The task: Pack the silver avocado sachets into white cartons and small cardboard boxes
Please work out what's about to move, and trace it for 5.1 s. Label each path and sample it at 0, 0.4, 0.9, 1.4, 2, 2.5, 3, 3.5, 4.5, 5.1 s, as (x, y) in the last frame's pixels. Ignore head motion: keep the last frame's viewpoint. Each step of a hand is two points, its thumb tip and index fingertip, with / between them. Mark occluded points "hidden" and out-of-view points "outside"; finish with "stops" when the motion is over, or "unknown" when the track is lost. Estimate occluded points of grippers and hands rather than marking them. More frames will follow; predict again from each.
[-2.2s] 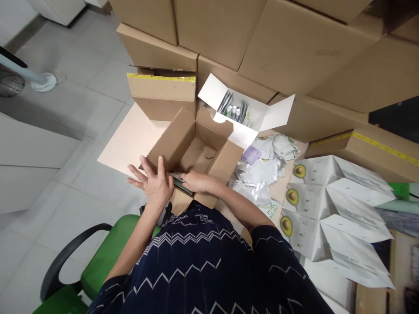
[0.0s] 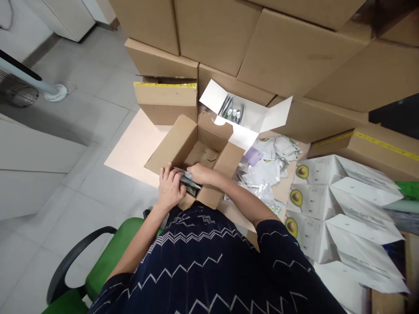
small brown cardboard box: (198, 161) (197, 160) (197, 162) (197, 162) (192, 169) (196, 163) stops
silver avocado sachets with green stripe: hidden hidden hidden hidden (205, 150) (191, 172) (191, 172) (195, 174) stops
plain silver sachet: hidden hidden hidden hidden (247, 118) (247, 118) (247, 118) (247, 118) (244, 113) (195, 155)
left hand: (182, 184)/(185, 175) (184, 184)/(188, 178) (183, 184)/(188, 179) (183, 183)/(188, 179) (185, 183)/(189, 180) (185, 182)/(189, 179) (182, 178)/(185, 168) (184, 170)/(188, 160) (188, 172)/(189, 167) (186, 174)/(190, 167)
right hand: (191, 175)/(189, 179) (198, 164)/(200, 169) (242, 115)/(244, 124) unknown

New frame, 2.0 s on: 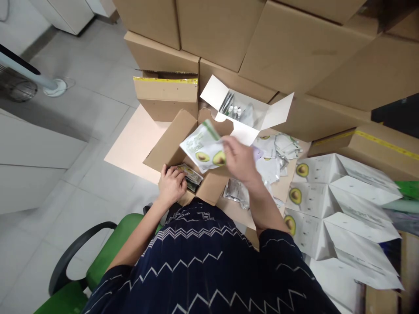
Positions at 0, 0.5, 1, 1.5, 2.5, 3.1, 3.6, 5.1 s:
silver avocado sachets with green stripe: (205, 147) (191, 169) (191, 168) (195, 171) stops
plain silver sachet: (248, 114) (248, 114) (248, 114) (248, 114) (246, 110) (195, 152) (195, 164) hidden
silver spouted pouches: (237, 112) (237, 112) (237, 112) (237, 112) (237, 112) (237, 112) (237, 112) (262, 104)
left hand: (185, 179)/(189, 176) (185, 179)/(189, 175) (182, 174)/(185, 165) (184, 166)/(188, 157) (188, 168)/(189, 164) (186, 171)/(190, 164) (186, 169)/(190, 166) (189, 168)/(191, 164)
right hand: (227, 146)/(219, 144) (195, 167)/(192, 163) (195, 168)/(193, 169) (195, 166)/(194, 167) (251, 112)/(250, 113) (207, 154)/(199, 156) (198, 165)/(196, 166) (280, 104)/(274, 106)

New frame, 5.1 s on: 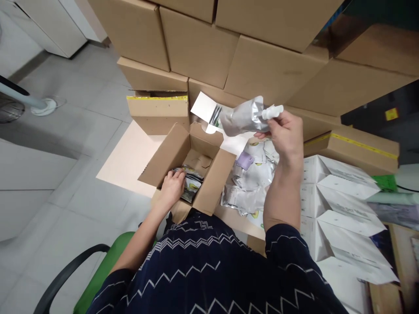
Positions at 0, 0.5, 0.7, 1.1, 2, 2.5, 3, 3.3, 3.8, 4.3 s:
silver spouted pouches: (245, 118) (192, 164) (193, 166) (197, 167) (195, 166) (195, 168) hidden hidden hidden hidden
green avocado spouted pouch: (219, 121) (219, 121) (219, 121) (219, 121) (232, 120) (210, 136) (191, 160) (192, 164) stops
left hand: (185, 179)/(186, 175) (185, 179)/(186, 174) (185, 179)/(187, 172) (184, 180)/(192, 168) (184, 180)/(192, 168) (185, 180)/(192, 168) (185, 180)/(192, 168) stops
right hand: (260, 117)/(256, 119) (197, 162)/(195, 162) (198, 165)/(197, 164) (197, 160)/(194, 161) (239, 117)/(237, 116) (227, 131)/(222, 127) (196, 159)/(193, 158) (194, 164)/(190, 165) (224, 117)/(223, 120) (221, 128)/(221, 131)

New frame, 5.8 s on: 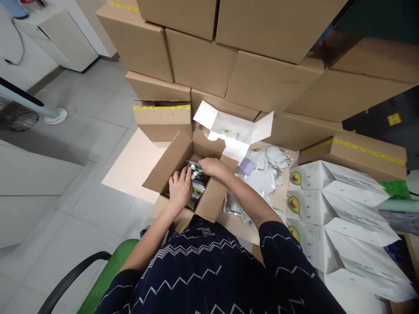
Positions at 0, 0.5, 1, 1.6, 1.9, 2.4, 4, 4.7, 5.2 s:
silver avocado sachet: (230, 134) (228, 133) (226, 132) (236, 105) (201, 147) (197, 160) (199, 162) (200, 162) hidden
silver avocado sachet: hidden hidden hidden (230, 133) (230, 133) (230, 133) hidden (223, 137) (213, 145)
left hand: (188, 183)/(190, 168) (190, 184)/(194, 165) (190, 184)/(198, 167) (190, 184)/(198, 167) (191, 184)/(198, 167) (191, 183)/(197, 165) (190, 185)/(197, 166) (192, 182)/(197, 166) (197, 179)/(202, 174)
right hand: (204, 167)/(201, 168) (215, 137)/(211, 141) (225, 138)/(230, 141) (255, 108)/(245, 104) (213, 147)/(205, 147) (203, 164)/(203, 169) unknown

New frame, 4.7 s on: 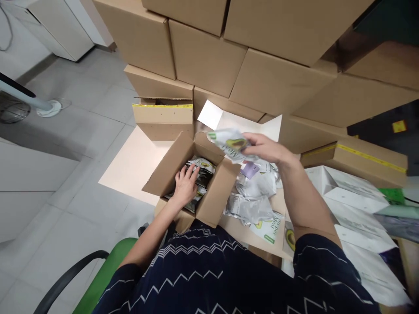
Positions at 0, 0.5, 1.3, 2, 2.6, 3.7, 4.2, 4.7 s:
small brown cardboard box: (194, 180) (194, 180) (194, 180) (194, 180) (192, 185) (187, 188) (180, 183) (169, 164)
silver avocado sachet: (229, 143) (218, 150) (204, 158) (205, 161) (206, 164) hidden hidden hidden
left hand: (193, 185)/(199, 168) (199, 183)/(204, 177) (196, 178)/(201, 166) (196, 173)/(199, 172) (162, 198)/(157, 194) (155, 195)/(154, 183) (163, 201)/(161, 192) (139, 168)/(143, 162)

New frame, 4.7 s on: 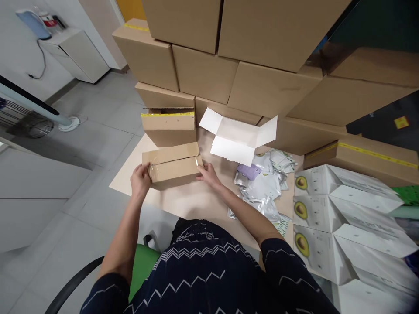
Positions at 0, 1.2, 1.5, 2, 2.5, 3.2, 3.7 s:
small brown cardboard box: (173, 166) (166, 150) stops
white carton with flaps: (236, 139) (236, 141) (231, 164) (213, 187) (211, 181) (218, 182) (219, 185)
left hand: (146, 170)/(149, 165) (154, 158)/(157, 150) (196, 201)/(210, 198) (205, 207)/(205, 190) (202, 206)/(201, 197) (207, 195)/(206, 183) (206, 208)/(200, 198)

